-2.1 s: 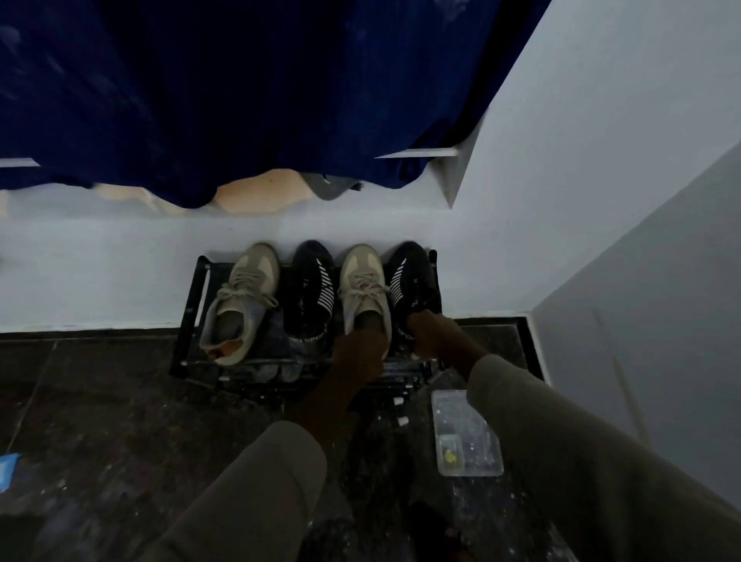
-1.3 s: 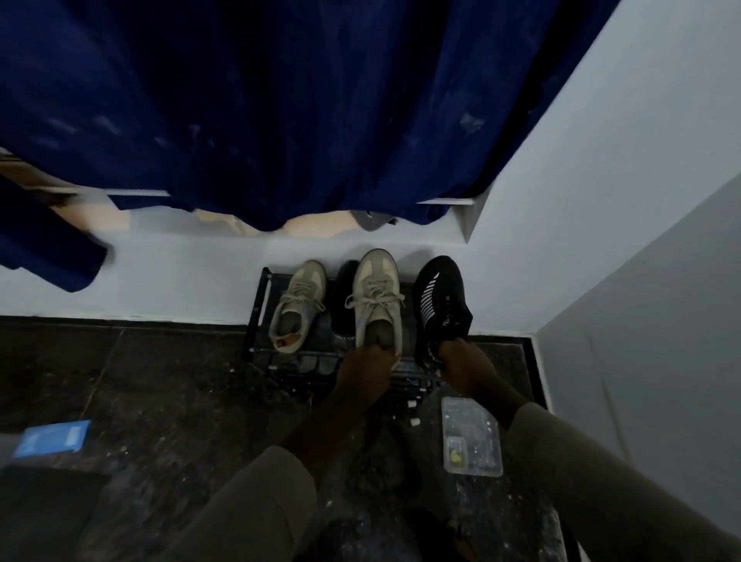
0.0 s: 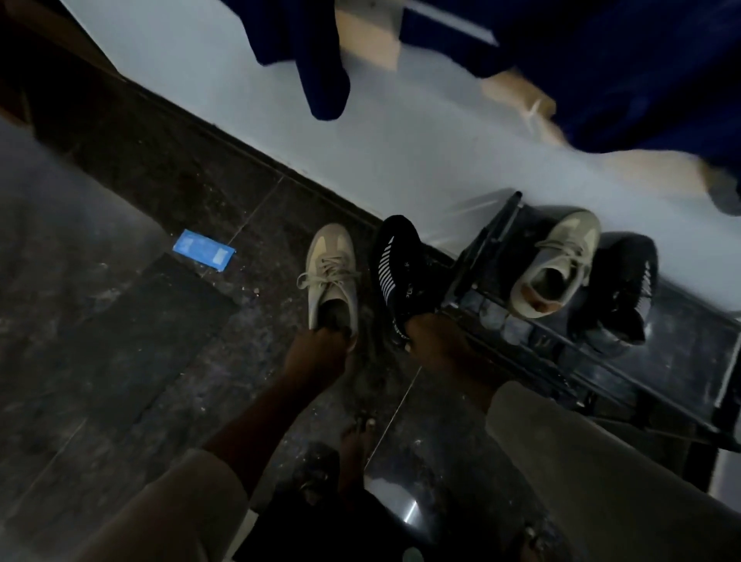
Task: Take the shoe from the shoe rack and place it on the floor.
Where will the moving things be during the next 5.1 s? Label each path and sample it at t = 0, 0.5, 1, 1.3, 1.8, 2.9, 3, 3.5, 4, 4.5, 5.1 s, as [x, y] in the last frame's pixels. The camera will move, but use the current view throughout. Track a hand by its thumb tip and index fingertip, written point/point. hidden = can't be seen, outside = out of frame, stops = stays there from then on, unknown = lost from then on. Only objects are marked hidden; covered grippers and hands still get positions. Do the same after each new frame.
black sneaker with white stripes: [401, 276] [381, 298] [370, 310] stops

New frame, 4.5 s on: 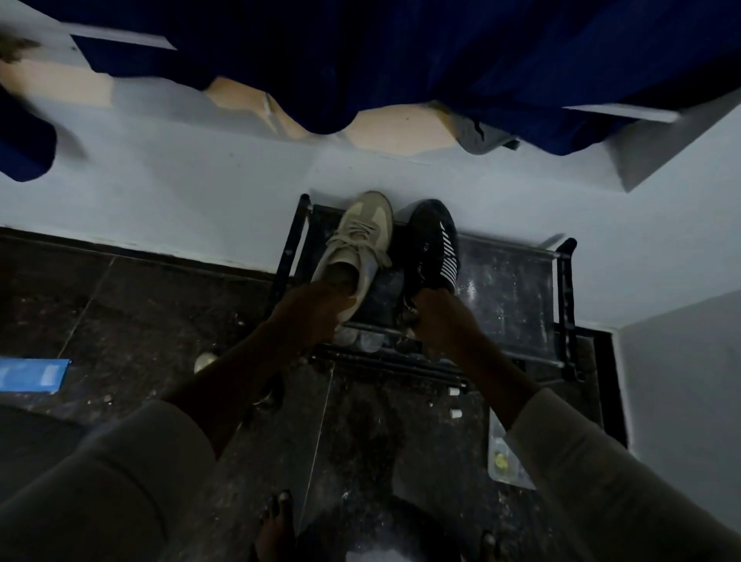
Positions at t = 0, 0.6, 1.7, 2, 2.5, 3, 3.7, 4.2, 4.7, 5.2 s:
beige sneaker: [357, 251] [351, 254] [115, 337] [67, 400] [97, 457] [136, 455] [148, 454] stops
black sneaker with white stripes: [432, 255] [432, 255] [219, 269] [151, 330] [146, 400] [177, 419] stops
left hand: [329, 331]/[339, 304] [329, 333]/[345, 292] [120, 467]/[115, 427] [87, 488]/[79, 467] [108, 506]/[107, 482] [150, 483]/[149, 470] [177, 479]/[176, 476] [151, 463]/[140, 449] [174, 449]/[160, 420] [287, 403]/[284, 372]
right hand: [413, 326]/[414, 314] [413, 327]/[418, 322] [196, 389]/[198, 381] [131, 417]/[143, 407] [140, 450]/[147, 444] [175, 454]/[180, 451] [196, 455]/[192, 447] [166, 448]/[163, 416] [194, 436]/[192, 395] [306, 403]/[316, 368]

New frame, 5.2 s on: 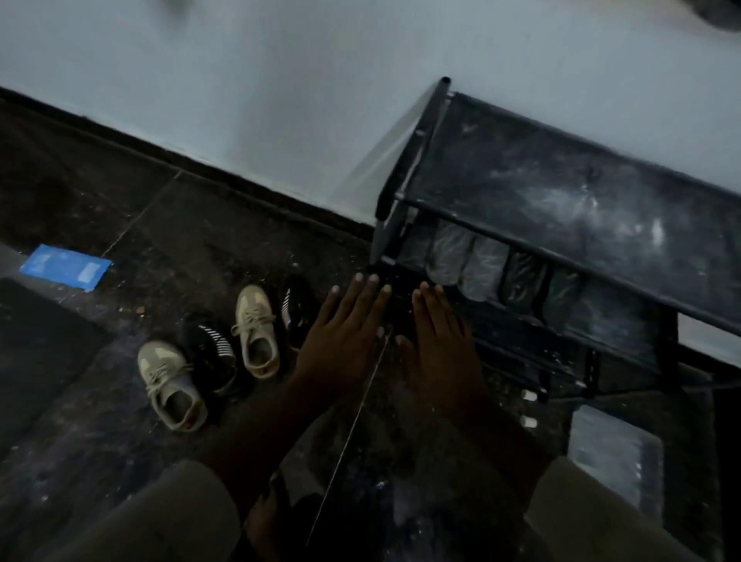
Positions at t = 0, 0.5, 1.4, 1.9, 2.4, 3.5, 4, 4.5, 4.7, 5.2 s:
light grey insole: [448, 253] [465, 239] [458, 257] [453, 268] [432, 351] [343, 404] [344, 406] stops
light grey insole: [484, 269] [493, 252] [499, 265] [504, 272] [483, 349] [379, 394] [376, 398] [376, 404] stops
left hand: [379, 326]/[381, 287] [463, 263]/[445, 230] unknown
right hand: [404, 332]/[420, 294] [486, 268]/[502, 262] unknown

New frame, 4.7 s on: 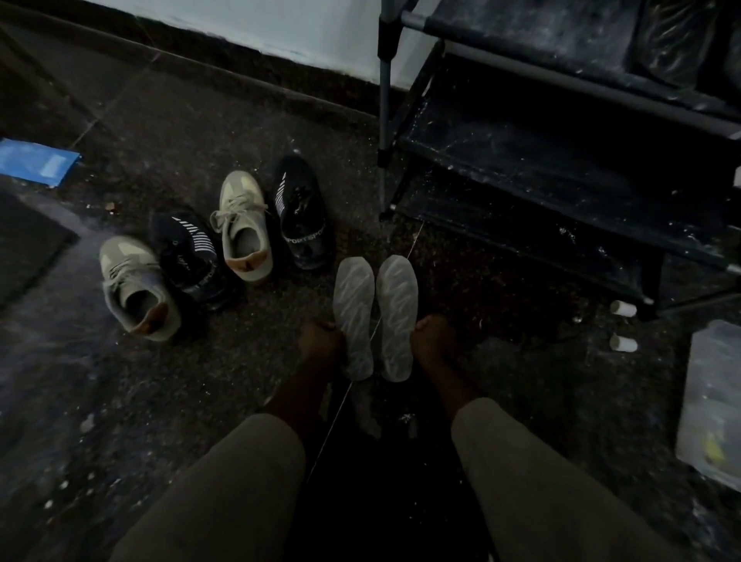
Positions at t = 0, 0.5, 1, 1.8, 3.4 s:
light grey insole: [396, 317] [398, 318] [409, 301] stops
dark patterned insole: [676, 39] [676, 39] [676, 39] [676, 39] [649, 28]
dark patterned insole: outside outside outside outside [707, 48]
left hand: [337, 330]/[332, 330] [341, 329]/[332, 327] [421, 285]/[420, 239] outside [648, 4]/outside
right hand: [419, 334]/[418, 333] [418, 328]/[424, 321] [470, 281]/[489, 249] outside outside

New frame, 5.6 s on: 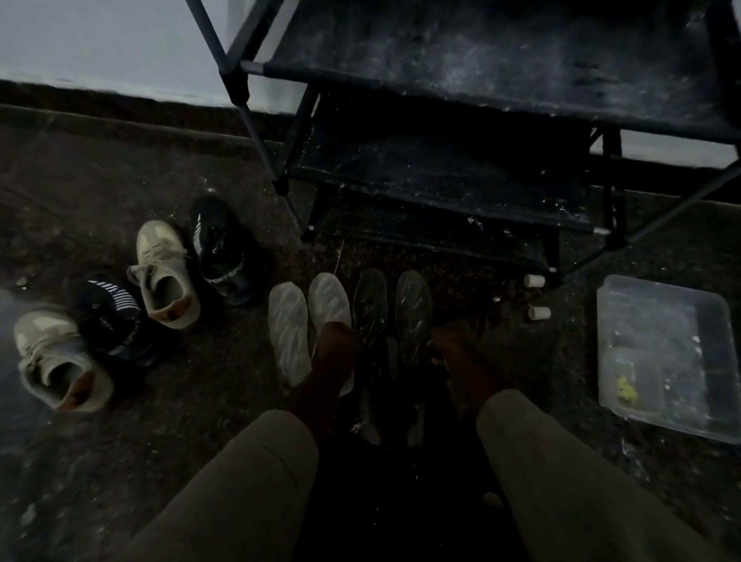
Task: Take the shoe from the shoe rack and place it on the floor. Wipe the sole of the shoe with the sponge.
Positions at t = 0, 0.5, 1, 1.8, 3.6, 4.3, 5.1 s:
light grey insole: [289, 333] [289, 333] [289, 333] [289, 333] [483, 300] [554, 338] [550, 318]
small yellow sponge: [626, 389] [626, 389] [626, 389] [626, 389] [626, 389] [626, 388] [643, 338]

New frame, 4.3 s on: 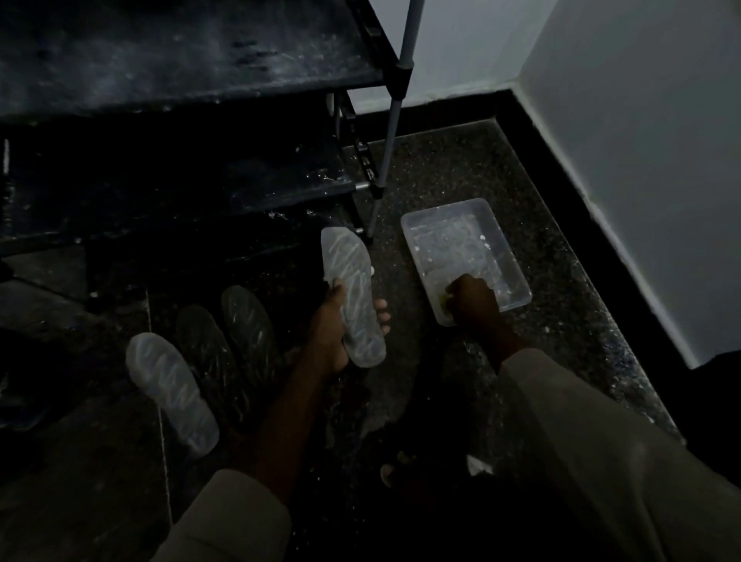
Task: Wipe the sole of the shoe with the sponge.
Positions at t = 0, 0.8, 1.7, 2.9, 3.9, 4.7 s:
light grey insole: [353, 297] [321, 287] outside hidden hidden hidden
small yellow sponge: [447, 301] [422, 262] hidden hidden hidden hidden
left hand: [338, 283]/[380, 300] [280, 260]/[343, 277] unknown
right hand: [451, 301]/[455, 293] [419, 259]/[418, 257] unknown

